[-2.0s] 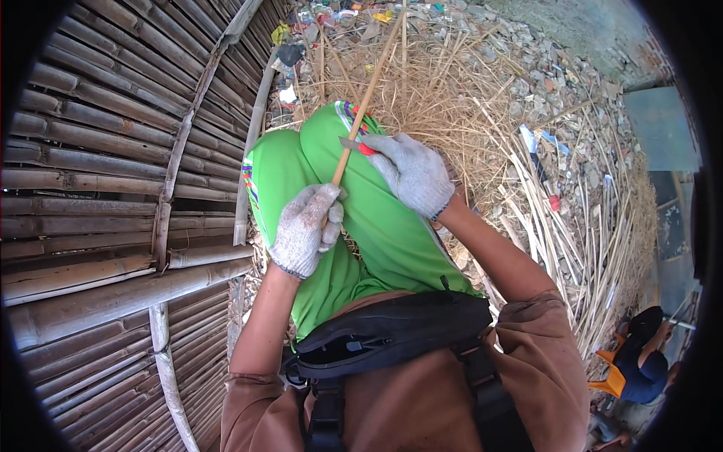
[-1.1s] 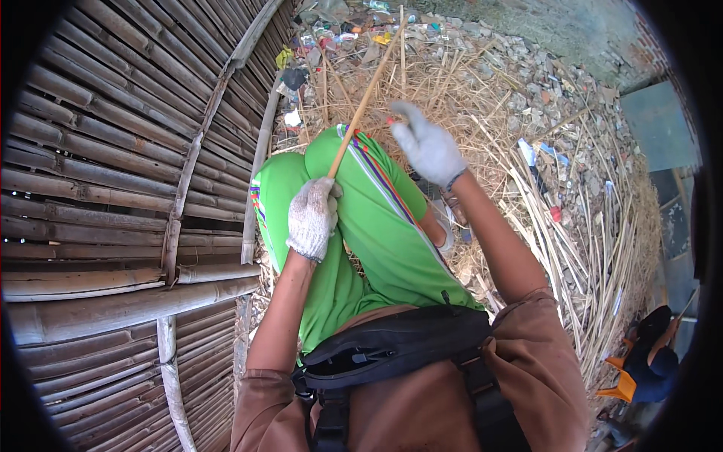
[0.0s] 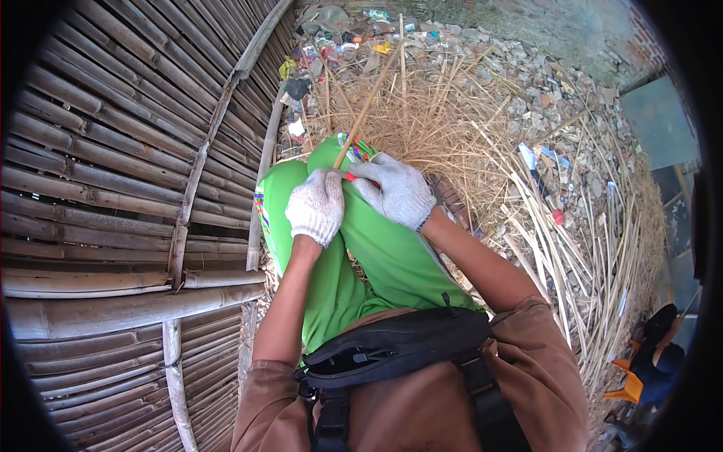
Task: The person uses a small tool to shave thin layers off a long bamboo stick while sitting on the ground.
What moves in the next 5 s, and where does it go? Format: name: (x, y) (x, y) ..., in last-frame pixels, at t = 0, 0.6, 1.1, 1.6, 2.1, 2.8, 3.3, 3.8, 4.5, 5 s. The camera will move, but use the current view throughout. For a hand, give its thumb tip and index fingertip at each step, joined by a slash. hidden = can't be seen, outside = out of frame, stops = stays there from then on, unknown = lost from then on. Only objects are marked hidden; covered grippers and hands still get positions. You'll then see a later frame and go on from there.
long thin bamboo stick: (364, 111) (345, 148) (325, 184) (317, 191) (356, 120) (326, 181) (310, 203) (358, 113) (313, 199) (351, 121)
left hand: (333, 175)/(330, 182) (307, 232)/(306, 233) (279, 310)/(280, 311) (264, 318)/(266, 316) (322, 192)/(317, 196) (280, 303)/(279, 295) (251, 335)/(254, 337) (324, 181)/(319, 186) (253, 328)/(257, 331) (320, 187)/(317, 193)

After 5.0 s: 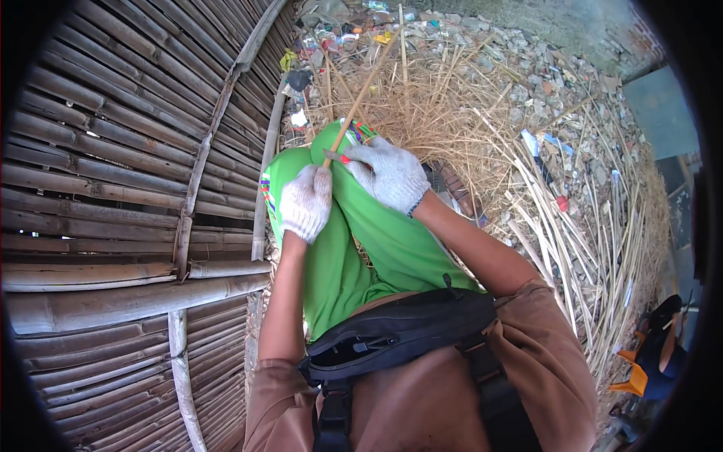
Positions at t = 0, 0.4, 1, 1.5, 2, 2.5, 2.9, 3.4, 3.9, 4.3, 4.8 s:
long thin bamboo stick: (356, 106) (344, 140) (326, 165) (358, 115) (319, 185) (351, 132) (364, 120) (354, 128) (323, 206) (352, 131) (343, 154)
left hand: (326, 171)/(323, 177) (305, 218)/(304, 222) (269, 280)/(272, 283) (317, 179)/(316, 186) (264, 317)/(268, 319) (310, 214)/(311, 216) (332, 190)/(331, 195) (329, 200)/(329, 205) (285, 336)/(285, 333) (324, 213)/(323, 219) (303, 252)/(308, 257)
right hand: (356, 164)/(354, 156) (359, 165)/(358, 157) (356, 164)/(356, 159) (356, 167)/(354, 159) (355, 162)/(355, 157) (354, 160)/(364, 149) (356, 164)/(363, 147) (353, 159)/(370, 157) (348, 162)/(363, 151) (345, 162)/(366, 156) (353, 157)/(371, 156)

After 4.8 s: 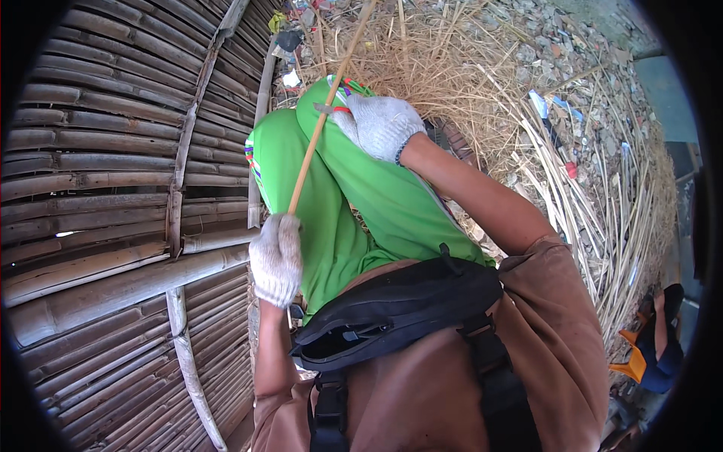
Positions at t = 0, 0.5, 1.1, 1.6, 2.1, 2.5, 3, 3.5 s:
long thin bamboo stick: (325, 111) (321, 116) (331, 95) (310, 145) (344, 68) (309, 151) (317, 126) (342, 78)
left hand: (288, 220)/(295, 225) (286, 232)/(294, 240) (298, 207)/(304, 212) (260, 282)/(276, 293) (306, 147)/(316, 164) (267, 295)/(281, 307) (279, 259)/(272, 254) (310, 168)/(301, 177)

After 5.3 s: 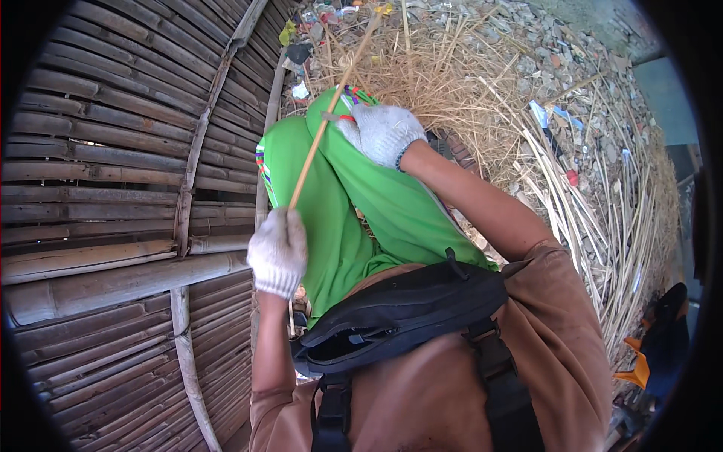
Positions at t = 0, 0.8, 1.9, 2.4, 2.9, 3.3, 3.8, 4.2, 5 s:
long thin bamboo stick: (329, 114) (330, 135) (345, 95) (304, 170) (317, 147) (340, 86) (322, 130) stops
left hand: (291, 213)/(288, 214) (286, 257)/(286, 254) (308, 179)/(305, 184) (252, 322)/(259, 322) (271, 282)/(266, 274) (314, 160)/(305, 170) (277, 252)/(275, 249) (272, 256)/(275, 258) (275, 262)/(279, 271)

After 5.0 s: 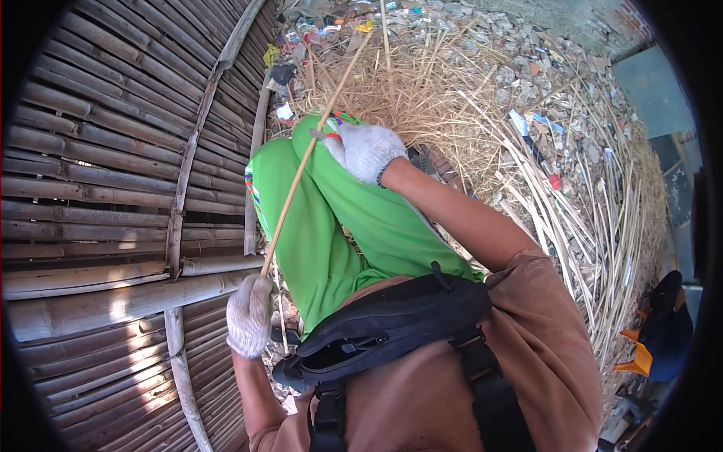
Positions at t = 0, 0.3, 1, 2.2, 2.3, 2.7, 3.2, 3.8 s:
long thin bamboo stick: (308, 150) (303, 164) (324, 121) (330, 118) (316, 139) (308, 156) (339, 94) (304, 171)
left hand: (268, 280)/(271, 289) (265, 297)/(273, 306) (291, 207)/(290, 213) (293, 206)/(286, 213) (277, 246)/(273, 249) (278, 276)/(279, 275) (304, 154)/(314, 169) (262, 302)/(273, 313)

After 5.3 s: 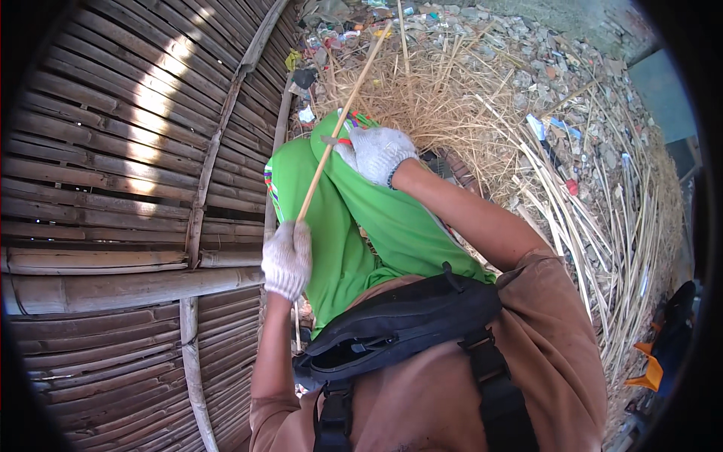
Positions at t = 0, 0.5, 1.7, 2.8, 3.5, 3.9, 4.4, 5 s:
long thin bamboo stick: (338, 129) (345, 114) (336, 124) (337, 124) (347, 96) (350, 104) (311, 176) (358, 91)
left hand: (301, 222)/(299, 229) (302, 190)/(299, 194) (296, 209)/(289, 217) (304, 210)/(295, 221) (314, 158)/(311, 167) (312, 172)/(307, 179) (266, 302)/(267, 302) (321, 144)/(325, 161)

